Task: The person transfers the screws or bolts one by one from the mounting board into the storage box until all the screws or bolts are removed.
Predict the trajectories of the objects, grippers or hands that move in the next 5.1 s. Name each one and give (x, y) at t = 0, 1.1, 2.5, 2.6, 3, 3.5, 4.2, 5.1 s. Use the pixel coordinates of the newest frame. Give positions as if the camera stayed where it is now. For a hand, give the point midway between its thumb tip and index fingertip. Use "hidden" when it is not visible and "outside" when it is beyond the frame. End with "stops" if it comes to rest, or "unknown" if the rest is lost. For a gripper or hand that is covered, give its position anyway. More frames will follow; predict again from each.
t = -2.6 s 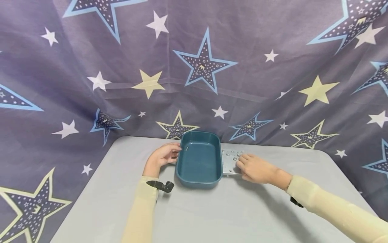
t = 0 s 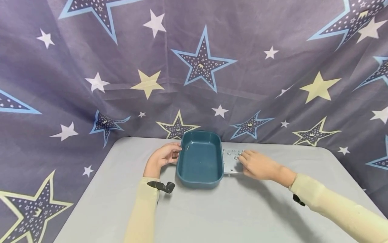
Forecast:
small silver bolt: hidden (227, 139) (201, 132) (199, 133) (198, 138) (196, 143) (193, 146) (194, 151)
right hand: (237, 165) (224, 137) (198, 127) (196, 128) (193, 131) (191, 137) (188, 140) (190, 147)

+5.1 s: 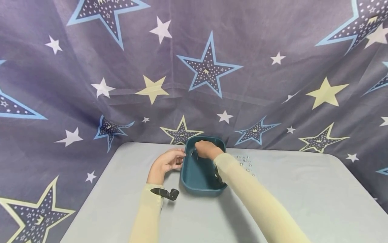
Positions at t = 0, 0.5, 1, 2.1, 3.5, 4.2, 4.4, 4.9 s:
right hand: (194, 152) (192, 153) (192, 152) (191, 152) (195, 151) (221, 158) (231, 160) (243, 168)

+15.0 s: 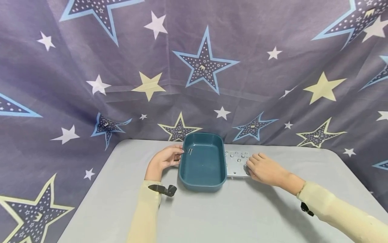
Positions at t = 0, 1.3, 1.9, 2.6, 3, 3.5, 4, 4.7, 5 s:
small silver bolt: hidden hidden hidden (248, 168) (247, 167) (247, 165) (244, 158) (234, 139) (225, 140)
right hand: (245, 167) (245, 168) (244, 168) (244, 167) (245, 168) (245, 167) (241, 159) (231, 140) (222, 141)

